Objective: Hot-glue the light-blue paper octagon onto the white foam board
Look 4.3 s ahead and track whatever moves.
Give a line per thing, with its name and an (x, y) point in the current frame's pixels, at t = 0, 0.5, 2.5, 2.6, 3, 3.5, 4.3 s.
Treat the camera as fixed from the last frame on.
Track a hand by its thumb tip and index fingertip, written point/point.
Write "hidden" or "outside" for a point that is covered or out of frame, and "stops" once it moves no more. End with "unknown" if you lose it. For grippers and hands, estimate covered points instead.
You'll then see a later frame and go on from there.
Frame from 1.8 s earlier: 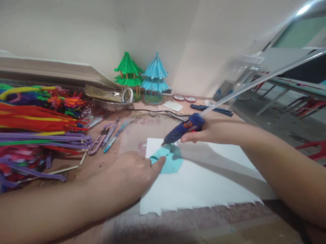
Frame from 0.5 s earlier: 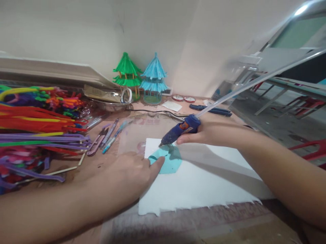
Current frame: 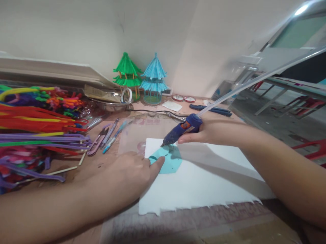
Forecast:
blue hot glue gun: (182, 129) hidden (188, 98) stops
left hand: (135, 169)/(158, 163) (136, 169)/(158, 162) (139, 168)/(153, 162) (141, 168)/(152, 165) (155, 175)/(153, 164) (155, 169)/(151, 163) (156, 160)/(147, 160)

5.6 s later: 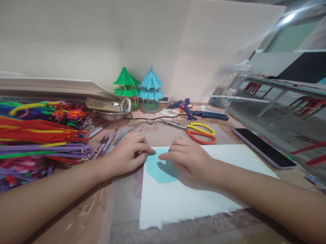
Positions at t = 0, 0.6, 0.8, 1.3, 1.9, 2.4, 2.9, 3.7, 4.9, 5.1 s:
left hand: (147, 151)/(154, 155) (148, 145)/(146, 155) (144, 136)/(139, 147) (138, 149)/(146, 157) (147, 152)/(153, 161) (149, 154)/(161, 157) (149, 155)/(152, 163) (148, 156)/(156, 160) (150, 160)/(159, 164) (148, 159)/(152, 165)
right hand: (171, 158)/(160, 162) (175, 155)/(169, 162) (176, 142)/(175, 151) (170, 148)/(166, 154) (166, 158)/(162, 157) (169, 154)/(169, 158) (169, 154)/(170, 159) (171, 152)/(158, 155) (177, 150)/(164, 156) (177, 152)/(169, 160)

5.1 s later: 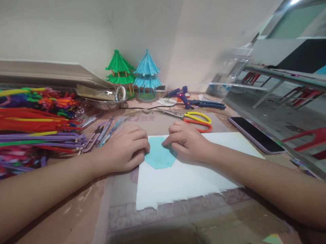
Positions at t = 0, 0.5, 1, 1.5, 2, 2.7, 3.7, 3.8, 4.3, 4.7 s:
small metal coin: (146, 110) (146, 110) (146, 110) (143, 110) (158, 142) (162, 148) (166, 146) (161, 148) (165, 145) (162, 146)
left hand: (143, 147)/(147, 152) (153, 156)/(160, 136) (152, 162)/(157, 150) (151, 161)/(156, 150) (152, 159)/(157, 155) stops
right hand: (172, 139)/(164, 148) (176, 131)/(169, 137) (167, 121)/(164, 123) (145, 112)/(141, 113) (166, 144)/(163, 143) (167, 144)/(164, 149) stops

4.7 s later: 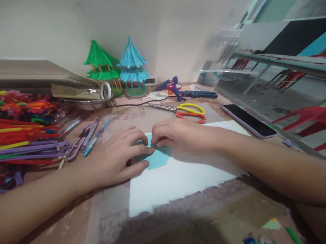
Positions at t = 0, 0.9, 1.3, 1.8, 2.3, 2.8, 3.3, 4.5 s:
small metal coin: (153, 145) (159, 115) (160, 116) (154, 117) (139, 107) hidden hidden hidden
left hand: (146, 160)/(152, 154) (157, 186)/(167, 156) (149, 176)/(144, 138) (144, 150)/(139, 137) (139, 144)/(138, 136) (137, 149)/(144, 152) (133, 155)/(136, 162) (142, 156)/(144, 154)
right hand: (161, 140)/(159, 147) (154, 115)/(158, 112) (155, 115)/(158, 113) (156, 122)/(154, 115) (141, 107)/(138, 104) (160, 143)/(144, 151) (160, 143)/(144, 150) (157, 161)/(144, 172)

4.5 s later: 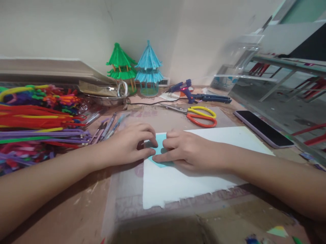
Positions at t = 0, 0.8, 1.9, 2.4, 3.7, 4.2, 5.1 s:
light-blue paper octagon: (163, 150) (164, 150) (163, 150) (162, 156) (162, 178) (164, 166) (107, 90)
white foam board: (204, 164) (204, 164) (203, 165) (206, 174) (204, 196) (204, 186) (140, 22)
left hand: (154, 150)/(154, 148) (155, 151)/(154, 148) (158, 147)/(158, 135) (158, 150)/(160, 134) (162, 155)/(162, 136) (155, 146)/(154, 133) (90, 78)/(96, 76)
right hand: (167, 155)/(155, 164) (172, 150)/(165, 163) (169, 127)/(161, 123) (194, 157)/(183, 134) (186, 159)/(182, 139) (187, 149)/(192, 135) (250, 49)/(242, 70)

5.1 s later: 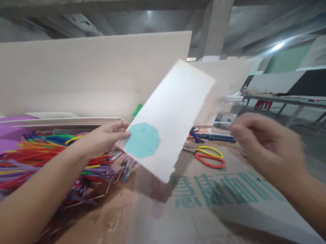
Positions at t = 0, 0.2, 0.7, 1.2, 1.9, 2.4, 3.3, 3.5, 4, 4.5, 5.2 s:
light-blue paper octagon: (143, 140) (160, 144) (167, 157) (167, 156) (161, 157) (167, 192) (173, 187) stops
white foam board: (167, 119) (167, 109) (170, 120) (172, 119) (195, 140) (208, 212) (214, 208) stops
left hand: (137, 136)/(136, 131) (157, 151)/(155, 137) (167, 164)/(163, 151) (164, 154)/(163, 149) (159, 147)/(156, 140) (169, 173)/(170, 171) (166, 177)/(166, 179) stops
right hand: (224, 127)/(226, 135) (189, 147)/(185, 141) (186, 158)/(187, 157) (188, 158)/(187, 157) (196, 179)/(197, 189) unknown

